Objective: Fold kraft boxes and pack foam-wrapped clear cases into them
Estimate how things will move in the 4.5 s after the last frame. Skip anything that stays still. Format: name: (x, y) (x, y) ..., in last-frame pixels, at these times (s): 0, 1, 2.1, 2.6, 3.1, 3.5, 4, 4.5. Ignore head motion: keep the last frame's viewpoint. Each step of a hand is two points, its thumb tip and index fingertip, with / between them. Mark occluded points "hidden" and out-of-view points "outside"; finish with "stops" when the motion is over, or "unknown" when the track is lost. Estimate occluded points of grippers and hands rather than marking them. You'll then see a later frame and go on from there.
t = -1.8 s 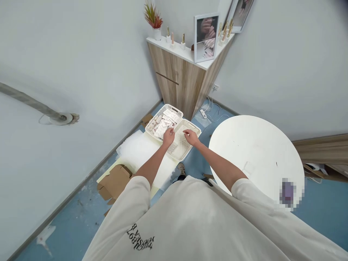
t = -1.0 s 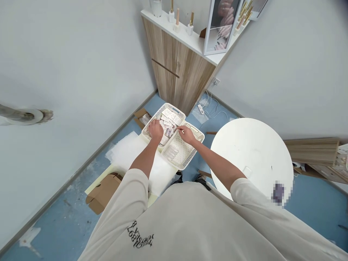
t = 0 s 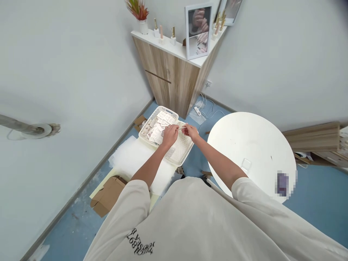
white card of press-on nails: (180, 129) (254, 170) (251, 175) (249, 173) (248, 173) (248, 173) (251, 169) (247, 167)
left hand: (177, 130)/(179, 129) (251, 167)/(253, 165) (245, 177)/(244, 171) (245, 177)/(244, 171) (247, 166)/(246, 161) (249, 167)/(246, 160) (246, 169)/(248, 161) (242, 176)/(248, 170)
right hand: (185, 125)/(183, 128) (258, 171)/(257, 168) (257, 178)/(254, 174) (255, 175)/(252, 171) (259, 172)/(257, 166) (260, 169)/(257, 165) (266, 169)/(259, 165) (250, 179)/(249, 171)

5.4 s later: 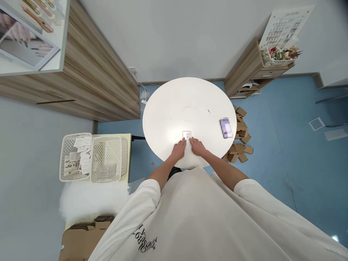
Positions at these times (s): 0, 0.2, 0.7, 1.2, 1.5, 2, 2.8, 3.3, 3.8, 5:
small clear plastic case: (187, 135) (184, 134) (172, 133) stops
white card of press-on nails: (187, 135) (184, 134) (172, 133) stops
white foam sheet: hidden hidden hidden hidden hidden hidden hidden (126, 206) (123, 206) (120, 219)
left hand: (184, 151)/(188, 141) (181, 150)/(184, 140) (170, 149)/(172, 138) (166, 155)/(168, 142) (167, 166)/(167, 154) (165, 195)/(163, 182) (118, 226)/(119, 215) (113, 219)/(111, 207) (114, 217)/(114, 205) (111, 226)/(117, 213)
right hand: (192, 148)/(189, 138) (189, 148)/(186, 138) (178, 147)/(175, 137) (176, 155)/(174, 143) (181, 164)/(179, 152) (181, 182)/(178, 171) (136, 213)/(136, 204) (131, 213)/(132, 205) (127, 214)/(128, 206) (121, 202)/(123, 203)

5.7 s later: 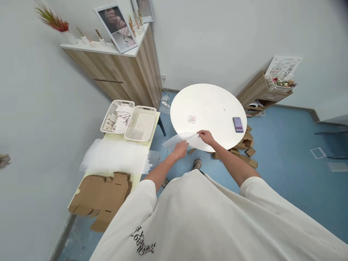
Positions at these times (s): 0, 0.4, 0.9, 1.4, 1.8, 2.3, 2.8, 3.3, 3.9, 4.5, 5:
small clear plastic case: (192, 119) (192, 119) (192, 119) (192, 119) (192, 119) (193, 119) (202, 114) (206, 123) (207, 127) stops
white card of press-on nails: (192, 119) (192, 119) (192, 119) (192, 119) (192, 119) (197, 117) (202, 114) (206, 123) (207, 127) stops
white foam sheet: (186, 141) (209, 136) (211, 133) (210, 122) stops
left hand: (184, 149)/(189, 144) (203, 142)/(205, 138) (205, 144)/(208, 138) (205, 132)/(206, 125) (203, 130)/(206, 123) (194, 121)/(195, 114) (205, 116)/(202, 109) (209, 124)/(206, 119) (207, 129)/(208, 123) (207, 128)/(210, 123) (209, 127)/(210, 121)
right hand: (201, 135)/(197, 135) (219, 129)/(216, 127) (222, 128)/(218, 123) (216, 133)/(214, 129) (210, 133)/(210, 127) (203, 131)/(210, 125) (202, 133)/(209, 125) (204, 132)/(211, 125) (211, 138)/(210, 135) (214, 138)/(212, 135) (215, 136)/(212, 136)

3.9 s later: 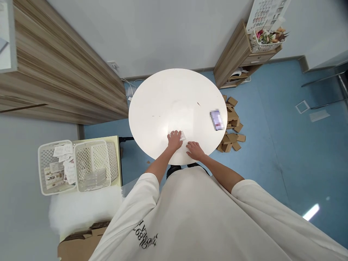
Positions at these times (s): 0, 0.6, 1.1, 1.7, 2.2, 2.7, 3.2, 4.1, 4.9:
left hand: (181, 141)/(181, 132) (181, 140)/(184, 131) (183, 139)/(183, 130) (178, 136)/(177, 136) (176, 133)/(176, 133) (178, 141)/(181, 135) (179, 143)/(180, 139) (177, 132)/(177, 130) (181, 135)/(186, 129)
right hand: (188, 151)/(187, 147) (191, 150)/(189, 145) (192, 147)/(189, 146) (190, 132)/(190, 132) (186, 138)/(182, 135) (187, 139)/(181, 135) (186, 141)/(182, 139) (181, 131)/(181, 131) (191, 131)/(194, 129)

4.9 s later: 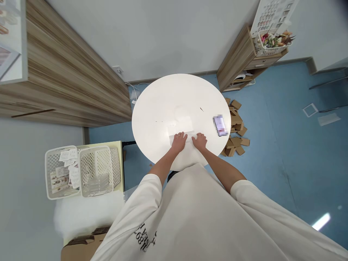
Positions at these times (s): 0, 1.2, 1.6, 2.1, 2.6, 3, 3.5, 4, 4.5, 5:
white foam sheet: (184, 133) (181, 134) (177, 135) (177, 133) (181, 132) (181, 132) (182, 136) (179, 137) (178, 136) (174, 136)
left hand: (184, 142)/(188, 135) (177, 142)/(180, 132) (172, 141)/(168, 139) (176, 141)/(174, 139) (180, 140)/(182, 136) (179, 144)/(182, 136) (180, 148)/(182, 140) (178, 143)/(179, 141) (177, 152)/(181, 142) (172, 153)/(176, 141)
right hand: (194, 137)/(197, 135) (185, 140)/(182, 136) (182, 141)/(181, 136) (182, 141)/(181, 136) (187, 143)/(183, 135) (189, 145)/(183, 140) (188, 147)/(183, 143) (183, 143)/(182, 142) (182, 137)/(181, 134) (178, 143)/(177, 136)

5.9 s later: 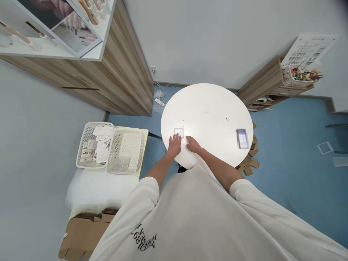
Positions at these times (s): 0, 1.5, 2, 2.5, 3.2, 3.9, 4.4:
flat kraft box blank: (84, 236) (84, 236) (84, 236) (93, 237) (83, 250) (75, 233) (173, 165)
left hand: (178, 146)/(181, 136) (162, 204)/(158, 193) (113, 253)/(106, 247) (104, 260)/(104, 253) outside outside (167, 195)/(174, 183)
right hand: (188, 145)/(186, 137) (172, 188)/(166, 183) (123, 237)/(117, 232) (111, 244)/(106, 240) outside/(87, 260) outside (185, 181)/(176, 174)

